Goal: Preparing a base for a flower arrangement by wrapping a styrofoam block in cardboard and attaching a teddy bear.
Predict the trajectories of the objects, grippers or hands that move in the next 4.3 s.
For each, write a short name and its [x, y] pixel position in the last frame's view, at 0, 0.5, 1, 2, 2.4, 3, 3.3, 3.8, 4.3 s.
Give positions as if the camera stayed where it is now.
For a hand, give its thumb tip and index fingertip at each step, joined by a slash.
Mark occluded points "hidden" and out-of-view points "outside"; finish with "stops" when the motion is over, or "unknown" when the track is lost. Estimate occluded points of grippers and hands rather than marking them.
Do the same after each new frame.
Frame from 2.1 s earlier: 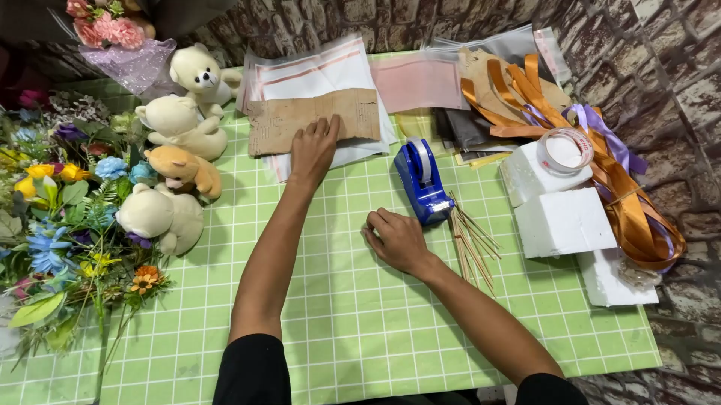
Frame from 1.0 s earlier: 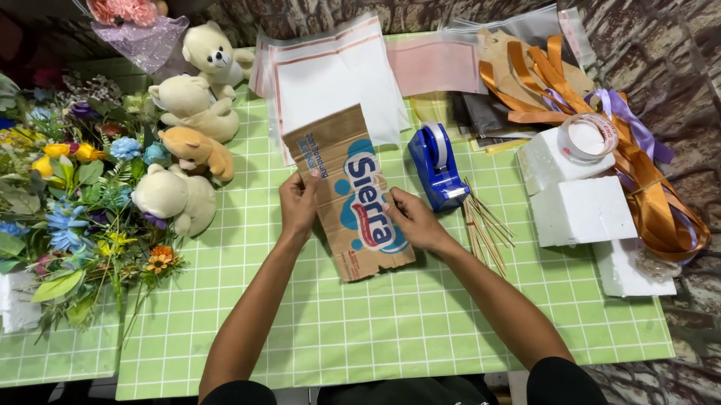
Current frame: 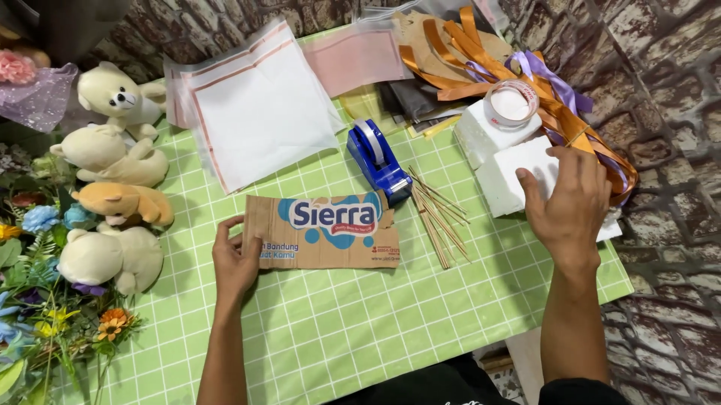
brown Sierra-printed cardboard piece: [322, 231] [332, 241] [334, 250] [341, 249] [340, 249] [335, 249] [333, 249] [310, 245] [309, 263]
white styrofoam block: [530, 177] [525, 177] [409, 211] [339, 249] [339, 249] [339, 249] [339, 249] [326, 236] [331, 224]
blue tape dispenser: [377, 163] [377, 163] [377, 163] [376, 164] [375, 139] [366, 136] stops
left hand: [258, 236]/[246, 222] [271, 237]/[278, 234] [267, 245]/[279, 220] [269, 238]/[280, 227] [270, 237]/[281, 227] [261, 238]/[274, 228] [258, 237]/[274, 228] [236, 234]/[245, 217] [243, 232]/[251, 216]
right hand: [524, 168]/[553, 152] [499, 194]/[547, 166] [408, 248]/[425, 188] [407, 191]/[397, 190] [399, 170]/[395, 169] [389, 155]/[384, 149] [395, 158]/[391, 134] [338, 285]/[324, 203] [344, 257]/[339, 187]

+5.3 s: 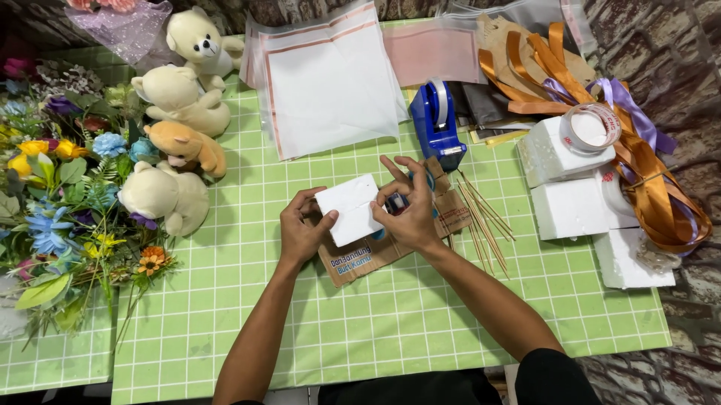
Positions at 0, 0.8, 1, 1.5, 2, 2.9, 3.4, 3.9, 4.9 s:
brown Sierra-printed cardboard piece: [386, 236] [386, 236] [386, 236] [388, 228] [375, 221] [368, 219] [363, 220] [353, 179] [331, 215]
white styrofoam block: [350, 209] [352, 209] [352, 209] [362, 189] [361, 184] [376, 197] [366, 192] [379, 200] [370, 203]
left hand: [338, 214]/[326, 189] [335, 213]/[325, 189] [335, 213]/[325, 188] [330, 213]/[301, 185] [310, 196]/[305, 191] [306, 199]/[305, 195] [277, 196]/[291, 193] [275, 218]/[315, 193] [300, 215]/[339, 197]
right hand: [372, 204]/[392, 163] [367, 205]/[417, 138] [370, 205]/[405, 141] [380, 193]/[392, 161] [378, 200]/[382, 172] [392, 216]/[382, 178] [384, 219]/[401, 162] [375, 223]/[382, 185] [376, 215]/[390, 161]

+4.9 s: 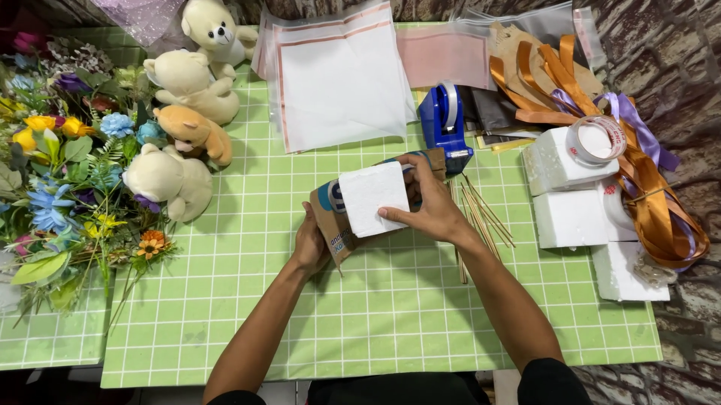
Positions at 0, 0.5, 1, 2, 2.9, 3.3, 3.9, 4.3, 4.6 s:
brown Sierra-printed cardboard piece: [336, 208] [349, 221] [345, 219] [383, 175] [376, 189] [383, 193] [377, 193] [364, 184] [365, 188]
white styrofoam block: [375, 199] [364, 205] [359, 202] [352, 174] [371, 149] [377, 167] [367, 161] [343, 144] [352, 151]
left hand: [305, 206]/[344, 191] [345, 212]/[338, 188] [340, 206]/[322, 180] [326, 176]/[311, 151] [369, 176]/[352, 145] [376, 196]/[358, 149] [373, 184]/[354, 155] [357, 162]/[341, 146] [363, 174]/[344, 150]
right hand: [382, 210]/[398, 158] [367, 218]/[374, 166] [373, 215]/[372, 168] [460, 128]/[447, 123] [388, 171]/[393, 134] [391, 191]/[403, 135] [387, 199]/[397, 141] [370, 206]/[373, 163] [394, 194]/[378, 186]

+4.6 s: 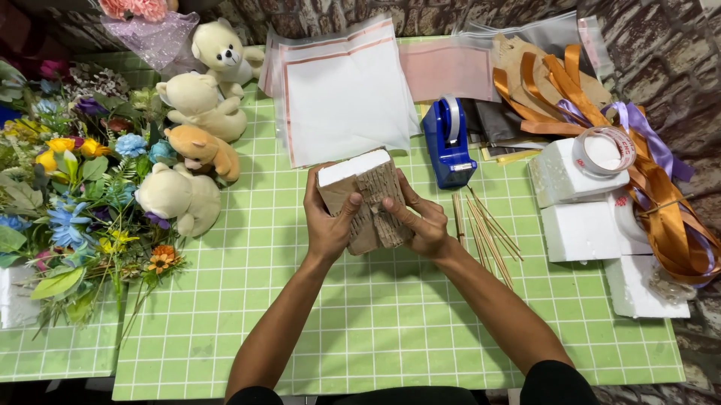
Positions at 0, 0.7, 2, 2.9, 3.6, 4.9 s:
brown Sierra-printed cardboard piece: [365, 206] [356, 202] [366, 215] [358, 208] [380, 217] [386, 222]
white styrofoam block: [354, 169] [343, 170] [352, 175] [344, 170] [373, 185] hidden
left hand: [364, 192]/[345, 168] [363, 199]/[334, 170] [373, 201]/[350, 177] [371, 195]/[346, 180] [387, 209]/[360, 185] [368, 223]/[349, 182]
right hand: [397, 210]/[380, 202] [400, 262]/[414, 178] [390, 294]/[399, 158] [390, 218]/[373, 210] [406, 202]/[407, 155] [399, 256]/[367, 195]

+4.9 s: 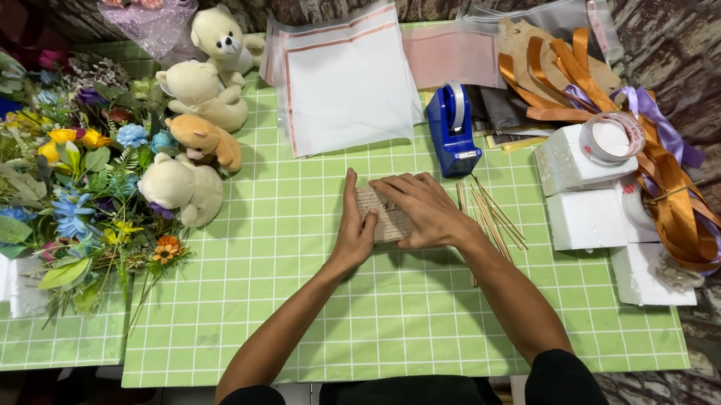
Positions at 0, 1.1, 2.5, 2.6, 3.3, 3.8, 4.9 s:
left hand: [372, 213]/[353, 171] [399, 242]/[376, 180] [395, 243]/[384, 188] [395, 241]/[385, 188] [394, 227]/[388, 192] [390, 220]/[388, 193] [393, 229]/[381, 214]
right hand: [404, 245]/[371, 185] [403, 255]/[377, 187] [423, 202]/[430, 167] [428, 198]/[439, 168] [414, 201]/[414, 206] [389, 244]/[406, 211] [395, 224]/[398, 214]

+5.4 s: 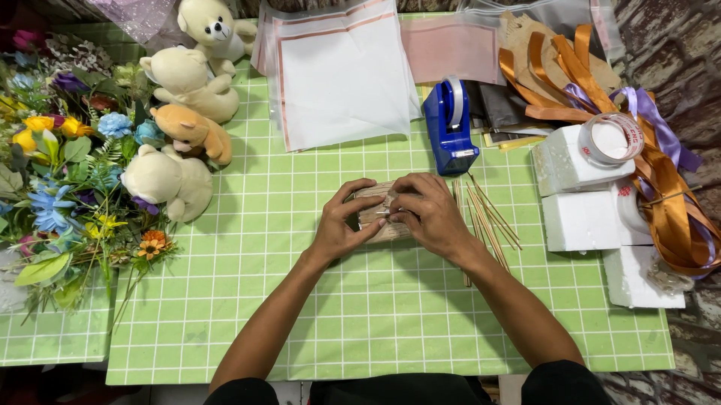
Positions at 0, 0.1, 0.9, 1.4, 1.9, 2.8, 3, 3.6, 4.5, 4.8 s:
left hand: [384, 221]/[383, 200] [385, 220]/[383, 200] [388, 225]/[383, 202] [386, 216]/[382, 207] [388, 218]/[382, 207] [388, 219]/[380, 209] [388, 221]/[381, 196] [389, 223]/[379, 196] [387, 220]/[380, 196] [385, 220]/[360, 174]
right hand: [389, 216]/[395, 213] [392, 215]/[397, 203] [400, 233]/[403, 211] [396, 230]/[402, 199] [395, 226]/[401, 205] [393, 222]/[402, 209] [393, 222]/[402, 206] [396, 228]/[399, 194] [389, 249]/[388, 196] [379, 252]/[371, 184]

